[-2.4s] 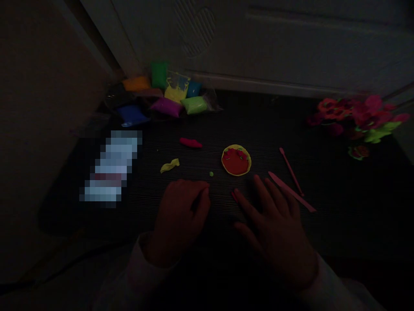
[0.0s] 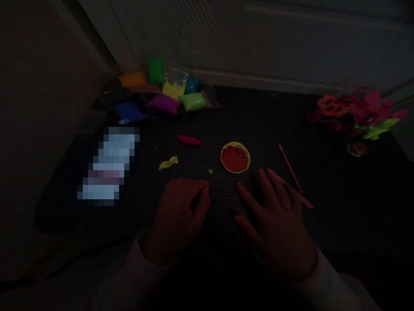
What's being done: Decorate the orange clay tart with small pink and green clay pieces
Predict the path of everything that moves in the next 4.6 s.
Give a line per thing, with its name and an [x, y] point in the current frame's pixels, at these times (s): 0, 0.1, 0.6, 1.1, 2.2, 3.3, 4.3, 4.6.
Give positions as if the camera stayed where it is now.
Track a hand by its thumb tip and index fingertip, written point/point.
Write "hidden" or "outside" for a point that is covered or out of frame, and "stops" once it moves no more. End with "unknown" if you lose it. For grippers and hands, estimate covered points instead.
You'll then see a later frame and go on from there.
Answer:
left hand: [206, 190]/[210, 189] [207, 191]/[209, 188] [207, 190]/[210, 187] [207, 190]/[210, 187] [208, 190]/[209, 189] [197, 187]/[200, 184] [248, 204]/[250, 192] [248, 204]/[248, 199]
right hand: [230, 219]/[233, 188] [228, 225]/[227, 191] [232, 220]/[234, 186] [231, 224]/[231, 189] [232, 221]/[232, 188] [233, 220]/[230, 189] [283, 220]/[258, 197] [269, 222]/[252, 197]

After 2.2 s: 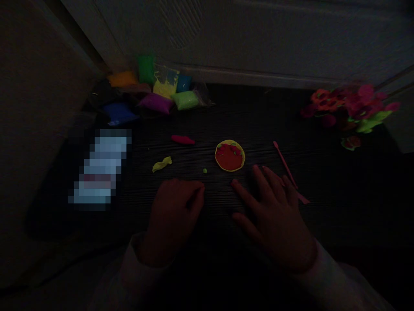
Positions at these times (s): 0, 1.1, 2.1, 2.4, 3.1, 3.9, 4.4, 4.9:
pink plastic clay knife: [289, 186] [289, 186] [289, 186] [289, 186] [284, 186] [239, 200] [257, 190] [262, 193]
small pink clay piece: hidden hidden [244, 194] [245, 197] [225, 202] [223, 205] [224, 204] [226, 201]
left hand: [204, 189]/[204, 188] [192, 187]/[195, 183] [243, 202]/[245, 190] [243, 202]/[244, 197] [221, 215]/[228, 208] [210, 208]/[222, 197] [227, 212]/[219, 205] [224, 206]/[229, 200]
right hand: [229, 219]/[229, 187] [230, 219]/[226, 188] [278, 218]/[252, 195] [265, 220]/[247, 195] [284, 186]/[281, 182] [244, 211]/[232, 202] [263, 191]/[256, 191] [270, 199]/[260, 194]

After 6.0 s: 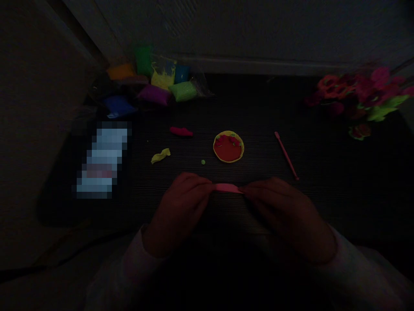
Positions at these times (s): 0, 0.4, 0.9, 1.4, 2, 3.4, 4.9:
pink plastic clay knife: [241, 190] [237, 192] [232, 190] [229, 190] [229, 192] [246, 219] [235, 193]
small pink clay piece: hidden hidden hidden hidden hidden [227, 205] [217, 195]
left hand: [208, 193]/[218, 188] [208, 198]/[218, 189] [210, 203]/[218, 190] [209, 203]/[218, 191] [207, 205]/[219, 190] [212, 205]/[219, 202] [208, 196]/[214, 189]
right hand: [252, 199]/[237, 193] [248, 203]/[234, 193] [235, 207]/[223, 192] [232, 209]/[225, 194] [236, 209]/[224, 191] [253, 218]/[243, 216] [239, 198]/[232, 191]

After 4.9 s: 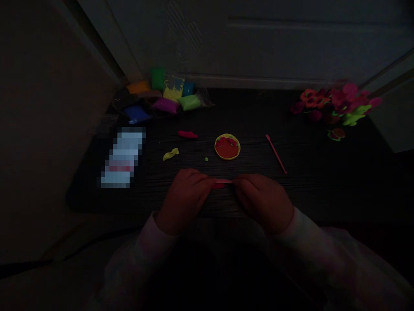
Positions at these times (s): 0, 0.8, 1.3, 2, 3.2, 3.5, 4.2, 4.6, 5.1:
pink plastic clay knife: [233, 181] [229, 185] [230, 184] [237, 186] [230, 188] [229, 187] [225, 186] [232, 189] [236, 190]
left hand: [211, 186]/[216, 181] [209, 195]/[217, 186] [206, 198]/[217, 187] [213, 185]/[221, 179] [210, 198]/[214, 190] [211, 198]/[214, 191] [203, 187]/[207, 179] [211, 185]/[217, 177] [218, 188]/[222, 183]
right hand: [237, 188]/[231, 183] [236, 196]/[224, 185] [239, 192]/[227, 182] [237, 191]/[231, 187] [235, 197]/[227, 189] [234, 196]/[229, 191] [230, 190]/[229, 190] [235, 192]/[231, 193] [238, 194]/[234, 195]

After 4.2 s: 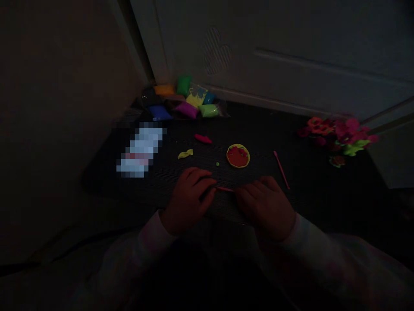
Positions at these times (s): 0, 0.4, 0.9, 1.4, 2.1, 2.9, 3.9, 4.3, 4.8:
pink plastic clay knife: [234, 191] [241, 195] [243, 197] [244, 185] [234, 191] [237, 187] [251, 187] [273, 183] [275, 185]
small pink clay piece: hidden [231, 189] [235, 193] [226, 191] hidden hidden [232, 188] [223, 182] [224, 181]
left hand: [214, 189]/[217, 182] [223, 187]/[230, 182] [228, 192]/[233, 188] [221, 195]/[229, 191] [214, 198]/[228, 191] [217, 194]/[221, 183] [227, 189]/[232, 187] [220, 193]/[226, 183] [224, 198]/[224, 185]
right hand: [237, 196]/[236, 196] [243, 198]/[238, 198] [245, 200]/[241, 201] [247, 191]/[244, 189] [243, 202]/[233, 194] [239, 193]/[235, 189] [255, 191]/[248, 189] [276, 186]/[273, 180] [234, 192]/[224, 180]

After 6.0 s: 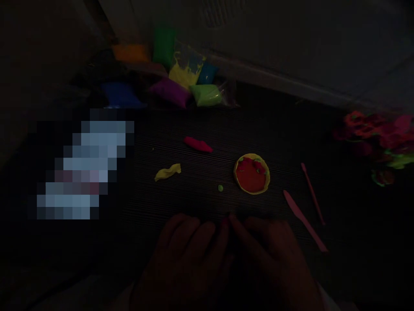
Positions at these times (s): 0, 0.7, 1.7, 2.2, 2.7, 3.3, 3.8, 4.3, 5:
small pink clay piece: [227, 218] [225, 223] [225, 224] [226, 224] [223, 225] [223, 228] [224, 228] [220, 233] hidden
left hand: [230, 251]/[228, 230] [227, 253]/[226, 233] [229, 254]/[227, 235] [229, 257]/[227, 237] [229, 254]/[226, 242] [229, 260]/[227, 242] [227, 258]/[225, 243] [225, 261]/[223, 250] [209, 247]/[222, 230]
right hand: [244, 245]/[229, 218] [240, 250]/[226, 224] [244, 251]/[230, 225] [242, 250]/[230, 225] [240, 259]/[227, 231] [241, 259]/[226, 230] [244, 257]/[230, 230] [238, 259]/[224, 233] [239, 264]/[225, 243]

